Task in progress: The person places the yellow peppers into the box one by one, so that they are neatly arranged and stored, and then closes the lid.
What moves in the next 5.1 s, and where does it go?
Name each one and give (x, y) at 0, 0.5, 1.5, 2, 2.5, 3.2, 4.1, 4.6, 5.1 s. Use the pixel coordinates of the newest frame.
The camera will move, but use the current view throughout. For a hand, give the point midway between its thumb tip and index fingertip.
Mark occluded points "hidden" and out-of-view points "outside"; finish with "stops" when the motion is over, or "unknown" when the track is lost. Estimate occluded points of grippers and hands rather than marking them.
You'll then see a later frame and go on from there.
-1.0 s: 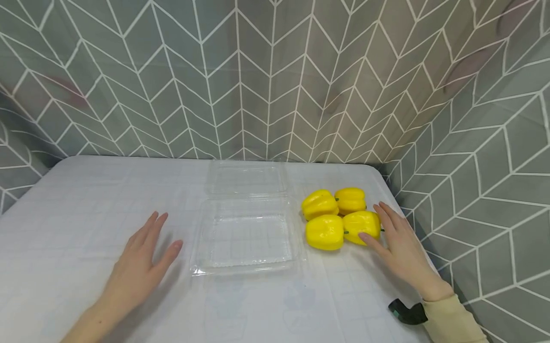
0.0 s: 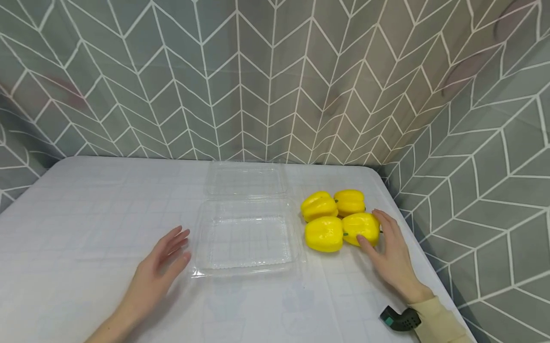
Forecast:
yellow bell pepper: (361, 229) (361, 229) (363, 228) (364, 228) (365, 227) (368, 219) (354, 209) (343, 208) (330, 211)
left hand: (181, 242) (189, 247) stops
right hand: (366, 226) (365, 227) (368, 226) (370, 226) (373, 225) (376, 217) (361, 207) (349, 206) (336, 211)

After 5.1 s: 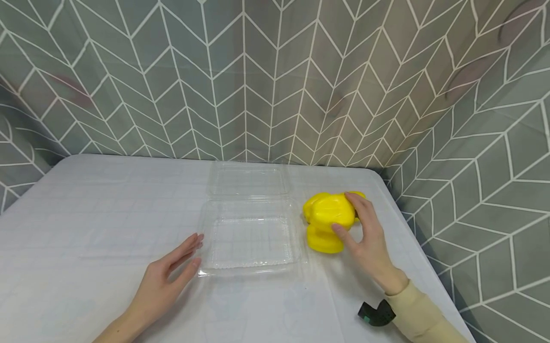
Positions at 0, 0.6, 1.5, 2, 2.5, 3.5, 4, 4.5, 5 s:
yellow bell pepper: (333, 212) (318, 214) (300, 218) (293, 218) (284, 218) (272, 222) (271, 226) (271, 224) (270, 222)
right hand: (339, 212) (324, 215) (304, 218) (297, 217) (286, 215) (272, 219) (270, 222) (273, 221) (276, 220)

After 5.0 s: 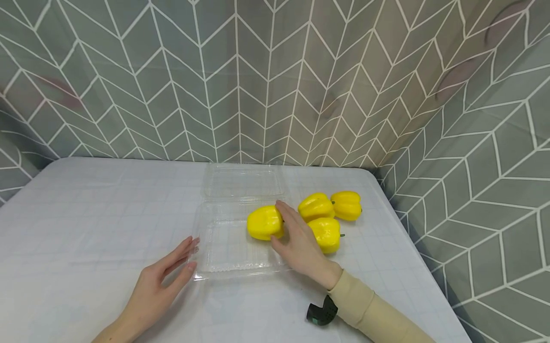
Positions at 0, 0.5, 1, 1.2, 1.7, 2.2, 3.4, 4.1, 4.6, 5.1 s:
right hand: (271, 221) (272, 221) (271, 222) (271, 220) (279, 212) (289, 208) (344, 185) (350, 191) (349, 199) (348, 204)

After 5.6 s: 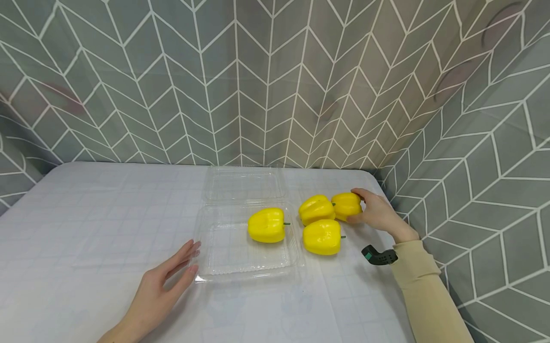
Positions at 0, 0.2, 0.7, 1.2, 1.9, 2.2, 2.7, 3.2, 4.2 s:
yellow bell pepper: (346, 207) (346, 207) (348, 206) (352, 201) (353, 192) (351, 190) (341, 188) (324, 191) (291, 195)
right hand: (349, 205) (349, 205) (351, 204) (356, 199) (358, 189) (356, 188) (347, 188) (329, 190) (294, 194)

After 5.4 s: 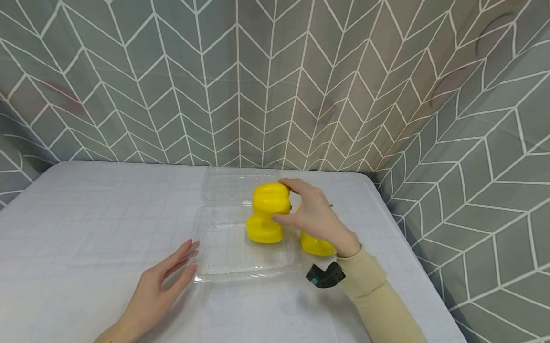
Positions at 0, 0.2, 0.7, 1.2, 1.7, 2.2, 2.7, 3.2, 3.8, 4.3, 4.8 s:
yellow bell pepper: (272, 200) (266, 202) (247, 212) (232, 222) (227, 230) (225, 236) (224, 239) (223, 231) stops
right hand: (273, 200) (267, 202) (249, 212) (232, 223) (225, 231) (224, 236) (232, 237) (232, 230) (234, 229) (241, 229) (260, 222)

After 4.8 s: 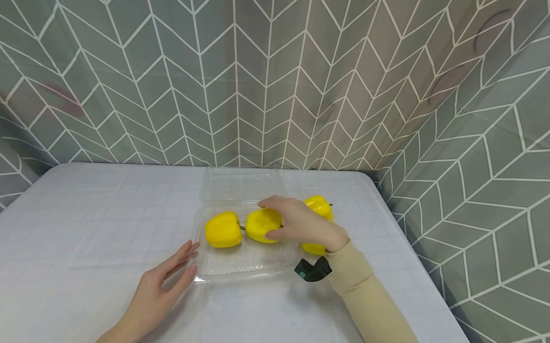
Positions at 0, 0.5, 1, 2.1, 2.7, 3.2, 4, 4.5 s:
right hand: (260, 221) (280, 210) (299, 202) (321, 197) (319, 203) (317, 205) (314, 205) (314, 202)

